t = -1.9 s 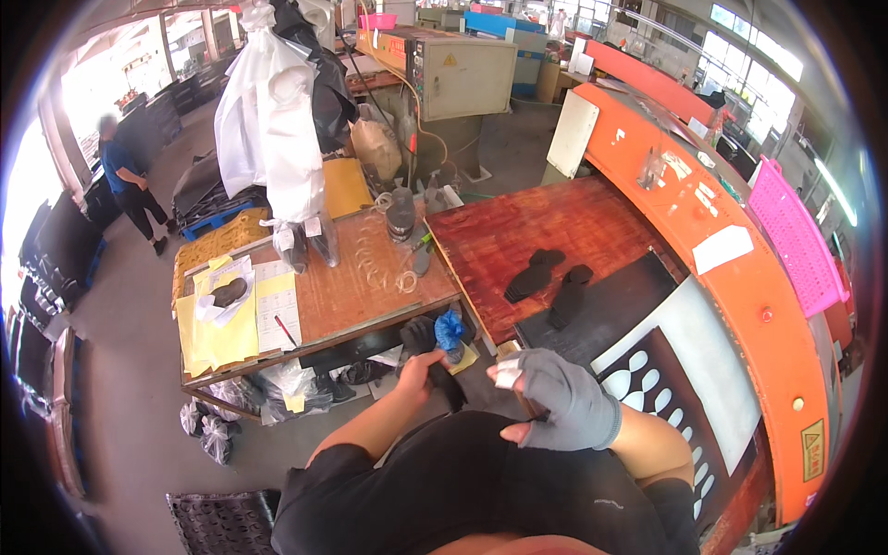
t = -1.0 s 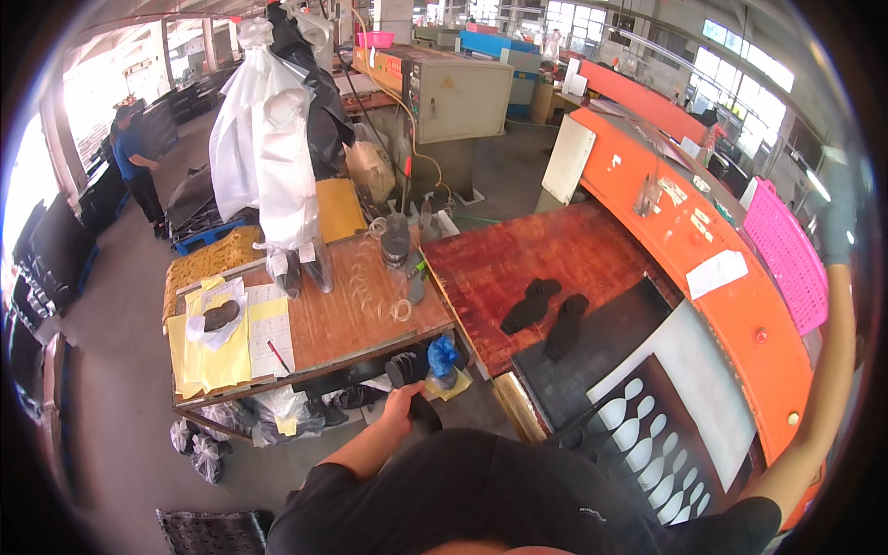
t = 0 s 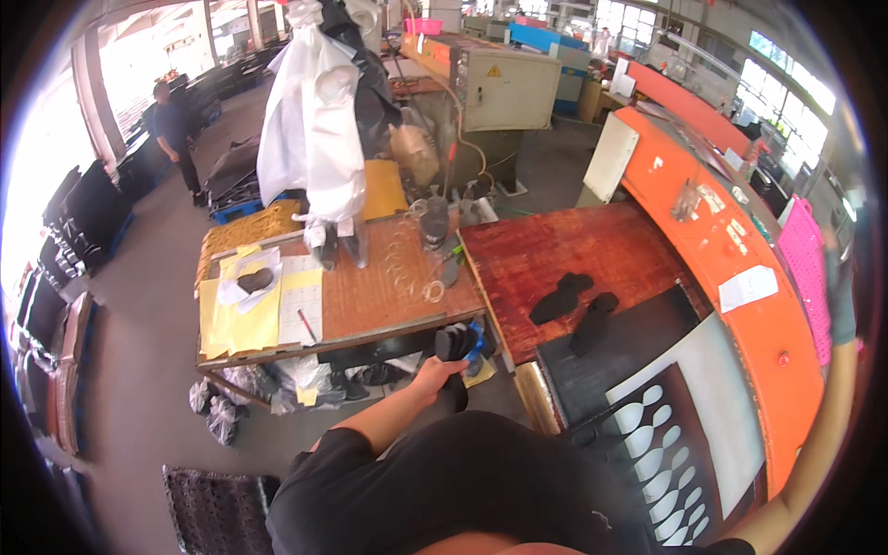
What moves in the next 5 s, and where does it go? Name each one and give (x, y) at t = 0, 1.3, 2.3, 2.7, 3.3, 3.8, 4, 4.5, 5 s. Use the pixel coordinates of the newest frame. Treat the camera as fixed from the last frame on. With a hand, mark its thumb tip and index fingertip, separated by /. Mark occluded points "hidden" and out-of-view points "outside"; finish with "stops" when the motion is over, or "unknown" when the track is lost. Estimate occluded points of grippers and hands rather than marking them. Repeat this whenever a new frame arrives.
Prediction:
small stack of black insole cutouts: (452, 364) (507, 387) (509, 375) (467, 377) (518, 254) (510, 249) (523, 264) stops
black sheet with cut-out holes: (659, 465) (659, 465) (659, 465) (659, 465) (659, 465) (659, 465) (659, 465) (649, 470) (638, 497)
left hand: (464, 361)/(461, 369) (518, 403)/(519, 400) (512, 394)/(510, 390) (465, 345)/(469, 352) (518, 267)/(507, 252) (532, 271)/(531, 251) (569, 355)/(571, 351) (596, 379)/(592, 385) (594, 380)/(590, 385)

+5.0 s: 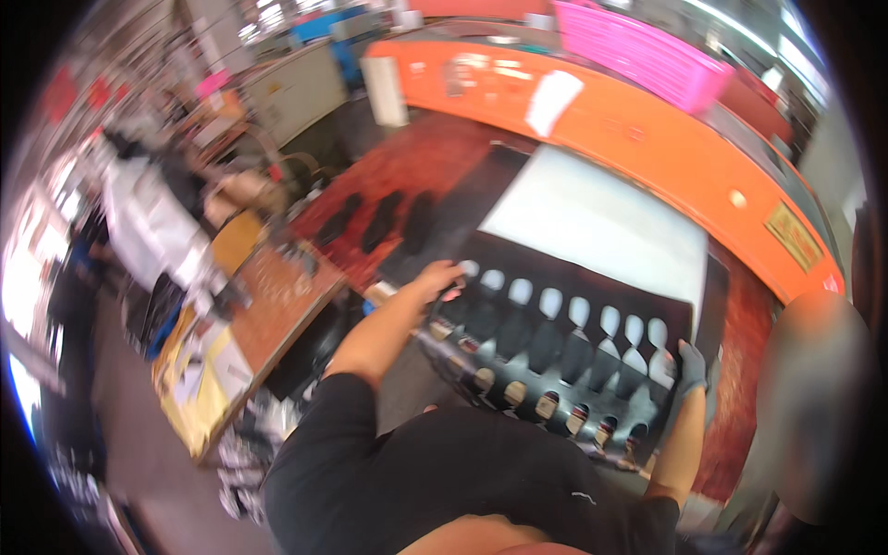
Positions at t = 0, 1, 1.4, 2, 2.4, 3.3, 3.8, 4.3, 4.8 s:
black sheet with cut-out holes: (562, 347) (358, 383) (334, 420) (299, 469) (259, 516) outside outside outside outside
left hand: (461, 270)/(462, 277) (324, 407)/(333, 410) (311, 469)/(318, 468) (298, 525)/(307, 522) outside outside outside outside outside
right hand: (680, 347)/(674, 349) (516, 325)/(511, 321) (440, 328)/(438, 326) (357, 384)/(363, 381) (287, 448)/(294, 444) (230, 515)/(230, 508) (239, 521)/(238, 523) outside (318, 514)/(314, 507)

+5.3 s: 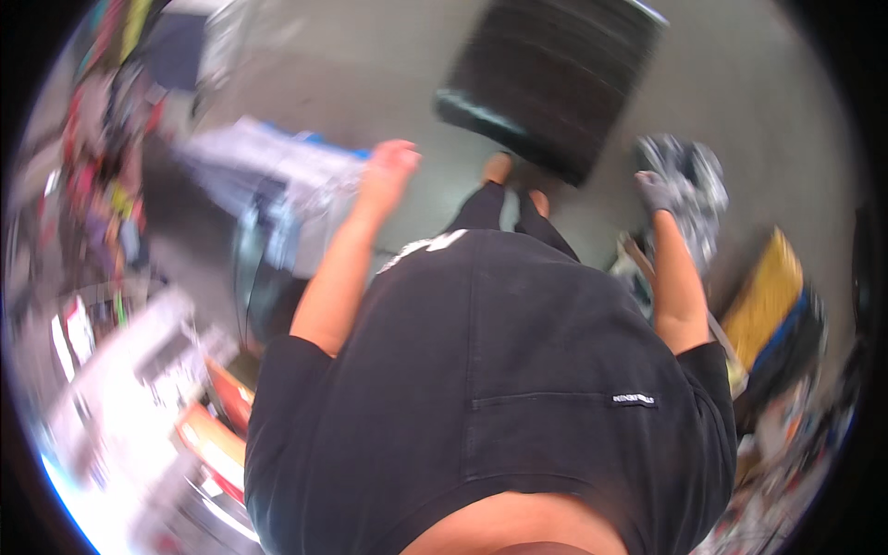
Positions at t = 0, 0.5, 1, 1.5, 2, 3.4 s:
large uncut glossy black sheet: (174, 187) (174, 187) (174, 187) (174, 187) (284, 165) (286, 232)
left hand: (411, 162)/(411, 153) (446, 242)/(439, 234) (357, 208)/(362, 201) (420, 207)/(421, 207) (412, 174)/(407, 187) (339, 170)/(357, 162)
right hand: (640, 180)/(641, 182) (511, 68)/(514, 72) (411, 110)/(390, 97) (438, 124)/(400, 139) (395, 139)/(376, 161) (362, 206)/(348, 210)

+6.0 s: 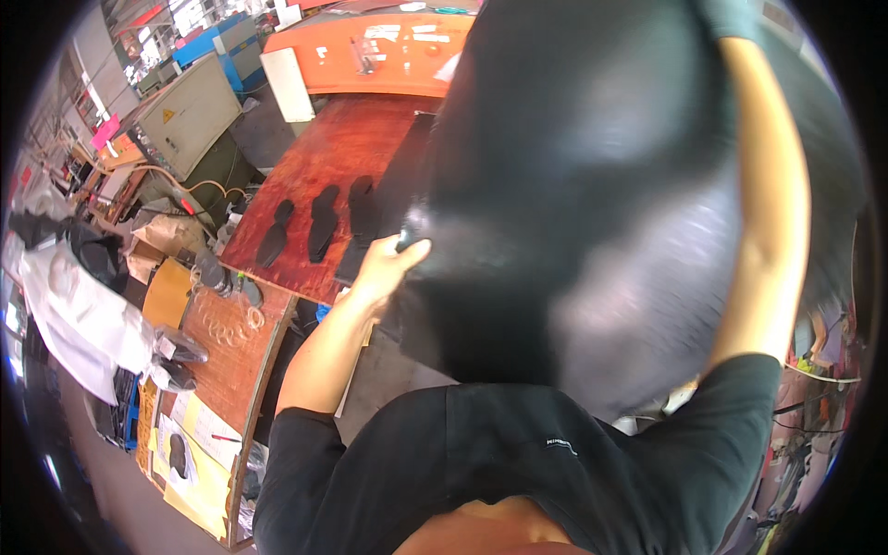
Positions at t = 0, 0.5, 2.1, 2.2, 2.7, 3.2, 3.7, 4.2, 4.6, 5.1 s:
large uncut glossy black sheet: (597, 208) (536, 222) (565, 225) (556, 222) (534, 219) (507, 206) (502, 224) (503, 231) (541, 238) (545, 223)
left hand: (423, 253)/(426, 251) (411, 246)/(410, 254) (472, 223)/(462, 229) (459, 206)/(454, 210) (432, 225)/(416, 227) (412, 224)/(411, 226) (414, 231)/(407, 235) (413, 234)/(411, 235) (444, 232)/(442, 234) (460, 205)/(456, 211)
right hand: outside (634, 306)/(650, 301) (644, 271)/(645, 277) (635, 267)/(636, 269) (622, 286)/(627, 294) (613, 279)/(613, 283) (606, 278)/(604, 284) (608, 276)/(609, 280) (622, 275)/(624, 278) (629, 251)/(633, 254)

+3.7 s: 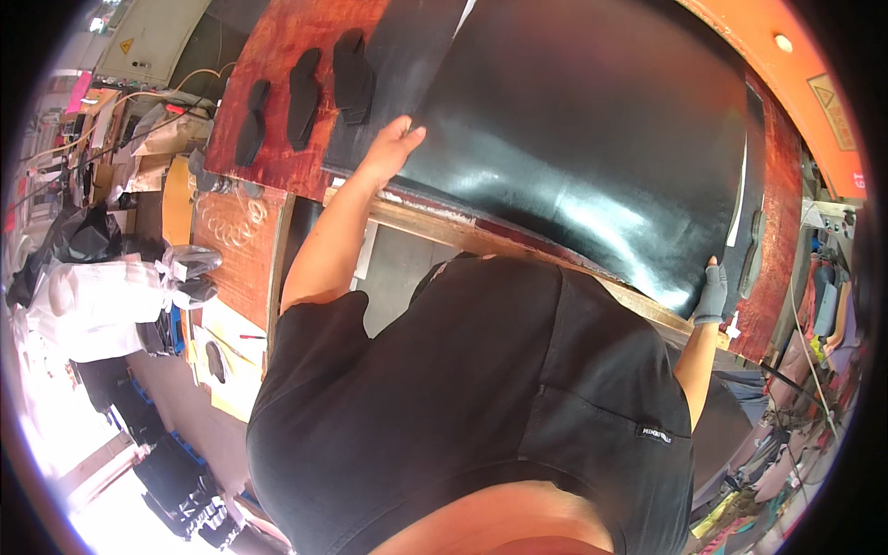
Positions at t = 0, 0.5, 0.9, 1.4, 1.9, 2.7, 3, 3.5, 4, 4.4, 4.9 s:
large uncut glossy black sheet: (583, 132) (579, 136) (639, 163) (653, 146) (694, 77) (712, 102) (646, 68) (664, 66) (690, 86) (684, 90) (653, 57)
left hand: (422, 131)/(409, 140) (423, 129)/(418, 132) (477, 130)/(473, 133) (507, 91)/(499, 96) (547, 28)/(531, 21) (553, 45)/(537, 33) (484, 33)/(478, 37) (494, 40)/(482, 53) (525, 43)/(505, 53) (539, 50)/(517, 58) (490, 48)/(470, 56)
right hand: (709, 257)/(704, 264) (710, 246)/(707, 246) (724, 247)/(724, 247) (745, 222)/(745, 222) (771, 169)/(772, 177) (777, 191)/(773, 193) (759, 183)/(758, 191) (760, 185)/(761, 191) (768, 187)/(770, 202) (780, 205)/(776, 210) (750, 188)/(756, 195)

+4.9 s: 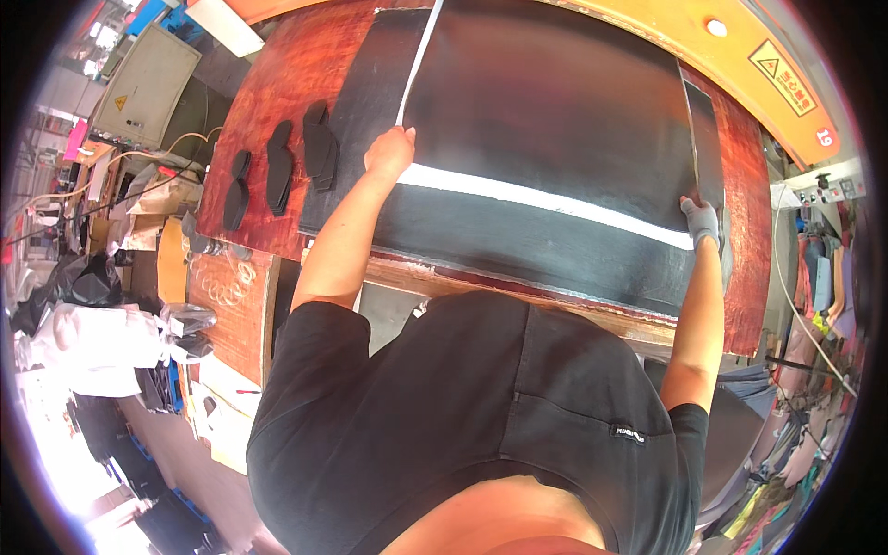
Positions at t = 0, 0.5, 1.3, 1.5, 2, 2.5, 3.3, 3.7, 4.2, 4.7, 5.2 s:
large uncut glossy black sheet: (558, 104) (546, 87) (610, 102) (644, 117) (565, 105) (565, 105) (565, 105) (565, 105) (579, 87) (592, 101) (576, 102)
metal insole-shaped cutting die: (724, 250) (724, 250) (724, 250) (724, 250) (728, 248) (696, 183) (418, 90) (379, 98) (451, 110) stops
left hand: (414, 131)/(402, 139) (402, 136)/(387, 146) (428, 136)/(416, 121) (453, 141)/(436, 126) (489, 156)/(481, 134) (479, 164)/(470, 144) (330, 144)/(324, 112) (306, 146)/(317, 138) (412, 132)/(403, 146) (428, 142)/(421, 154) (423, 134)/(408, 151)
right hand: (681, 198)/(693, 202) (692, 183)/(699, 184) (722, 208)/(727, 209) (735, 223)/(740, 227) (759, 279)/(772, 280) (769, 230)/(759, 230) (341, 77)/(386, 65) (332, 88)/(370, 73) (709, 201)/(726, 210) (721, 197)/(725, 200) (716, 194)/(726, 199)

